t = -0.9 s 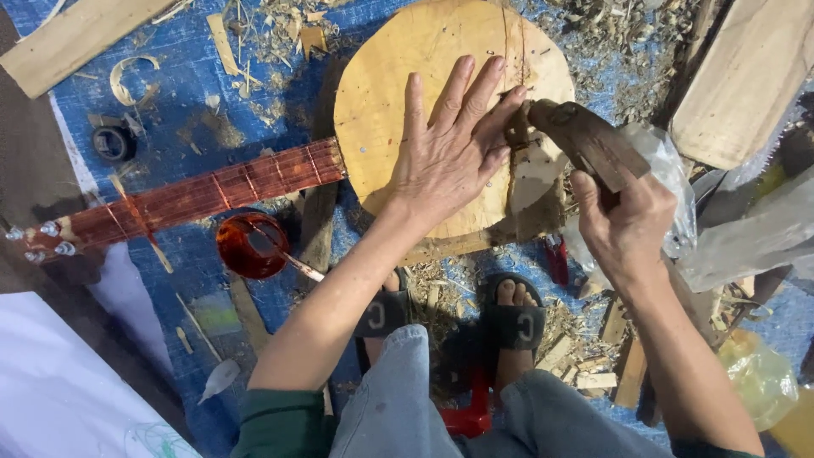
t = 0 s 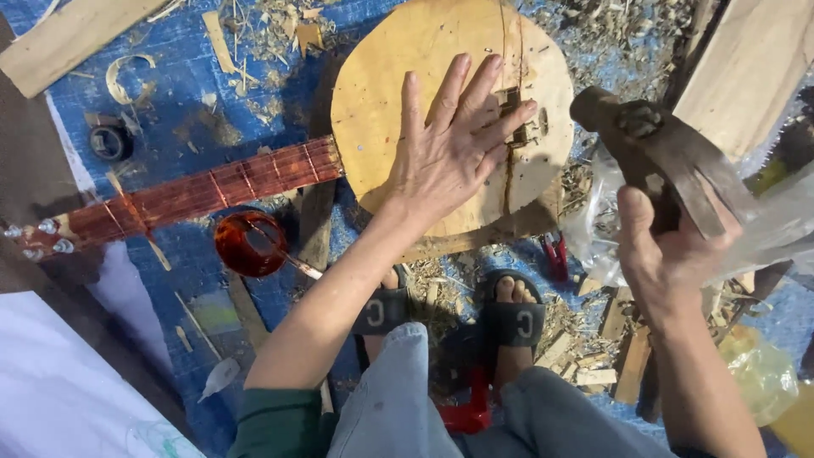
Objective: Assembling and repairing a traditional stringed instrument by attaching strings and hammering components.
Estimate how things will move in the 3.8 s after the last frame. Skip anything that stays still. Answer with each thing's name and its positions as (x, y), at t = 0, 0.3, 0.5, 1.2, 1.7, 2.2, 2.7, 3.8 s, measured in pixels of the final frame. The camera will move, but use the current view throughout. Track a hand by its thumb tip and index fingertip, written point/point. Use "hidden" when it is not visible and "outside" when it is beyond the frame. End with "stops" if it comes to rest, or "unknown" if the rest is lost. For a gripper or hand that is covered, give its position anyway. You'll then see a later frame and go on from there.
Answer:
rusty claw hammer: (664, 163) (601, 146) (640, 166) (615, 209) (594, 213) (592, 210) (590, 210) (617, 285)
left hand: (503, 140)/(533, 99) (507, 143)/(523, 87) (508, 141)/(519, 84) (506, 145)/(513, 83) (502, 197)/(525, 129) (519, 179)/(533, 108) (535, 187)/(526, 109) (516, 222)/(501, 167)
right hand: (627, 187)/(638, 165) (588, 175)/(595, 149) (610, 180)/(608, 163) (600, 231)/(599, 239) (580, 230)/(594, 250) (579, 228)/(596, 258) (576, 229)/(593, 261) (591, 305)/(600, 305)

